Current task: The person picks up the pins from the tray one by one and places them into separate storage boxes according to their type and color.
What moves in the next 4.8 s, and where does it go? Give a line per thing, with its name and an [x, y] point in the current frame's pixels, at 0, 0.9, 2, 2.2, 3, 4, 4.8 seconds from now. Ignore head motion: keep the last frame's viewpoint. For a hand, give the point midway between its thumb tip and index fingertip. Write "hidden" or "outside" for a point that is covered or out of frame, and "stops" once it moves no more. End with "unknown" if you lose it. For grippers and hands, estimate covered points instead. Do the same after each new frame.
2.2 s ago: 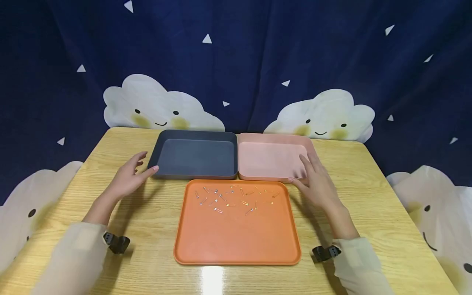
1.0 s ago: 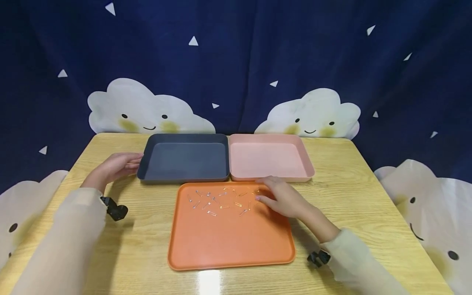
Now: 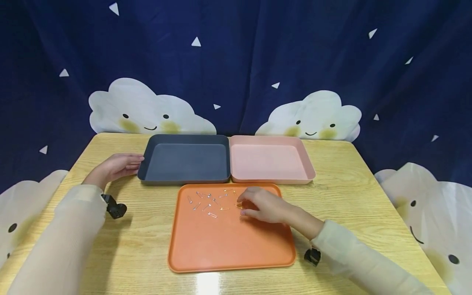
gold safety pin: [240, 206] hidden [241, 208] [239, 206] [239, 205] [230, 192] [215, 164]
right hand: [241, 209] [239, 207] [242, 206] [239, 205] [237, 201] [227, 187] [214, 161]

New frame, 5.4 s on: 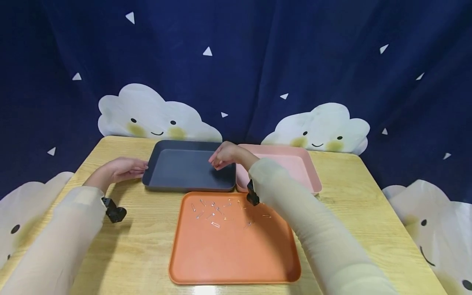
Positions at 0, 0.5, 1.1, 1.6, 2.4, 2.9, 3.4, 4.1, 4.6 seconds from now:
gold safety pin: [214, 166] [208, 165] [204, 171] stops
right hand: [214, 164] [209, 164] [206, 164] [208, 170] [226, 217] [227, 221] [231, 219] [227, 221] [224, 219]

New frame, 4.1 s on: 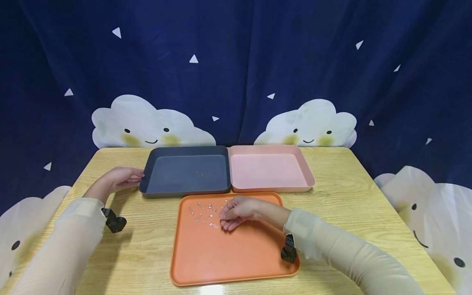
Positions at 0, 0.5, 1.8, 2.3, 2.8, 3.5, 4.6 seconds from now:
gold safety pin: [223, 223] [220, 224] [210, 183] [202, 168] stops
right hand: [223, 220] [221, 219] [211, 182] [205, 170] [203, 166] unknown

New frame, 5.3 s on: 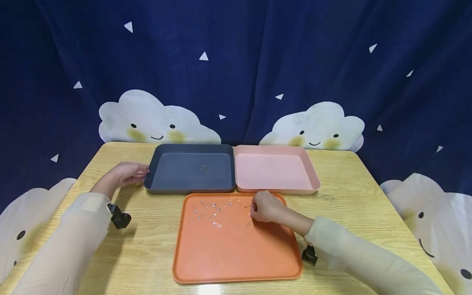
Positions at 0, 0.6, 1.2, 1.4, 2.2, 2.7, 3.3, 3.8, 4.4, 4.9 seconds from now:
gold safety pin: [250, 215] [248, 214] [249, 213] [246, 210] [236, 200] [226, 187] [217, 168] [212, 158] [212, 159] [208, 167]
right hand: [256, 215] [249, 214] [247, 208] [245, 205] [235, 195] [225, 183] [216, 166] [213, 156] stops

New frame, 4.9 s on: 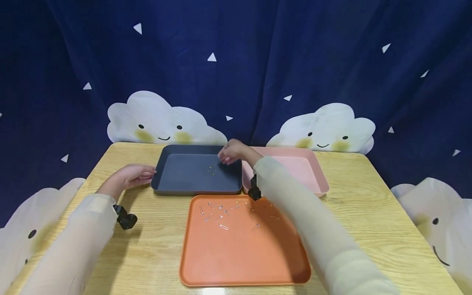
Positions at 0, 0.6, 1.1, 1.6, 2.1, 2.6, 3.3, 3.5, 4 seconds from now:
gold safety pin: [274, 218] [274, 218] [274, 218] [274, 218] [270, 218] [266, 218] [257, 218] [252, 216] [241, 206]
right hand: [220, 159] [238, 168] [256, 198] [270, 213] [273, 217] [268, 217] [256, 214] [251, 211] [240, 202]

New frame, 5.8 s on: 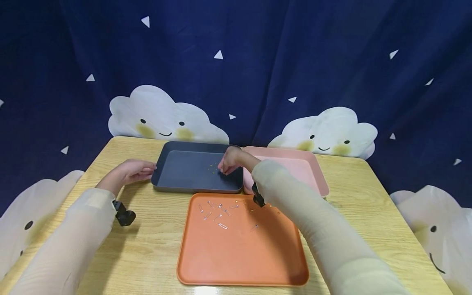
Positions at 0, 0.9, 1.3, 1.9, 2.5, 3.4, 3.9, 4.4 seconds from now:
gold safety pin: [252, 210] [252, 210] hidden hidden hidden [250, 214] [245, 211] [237, 196]

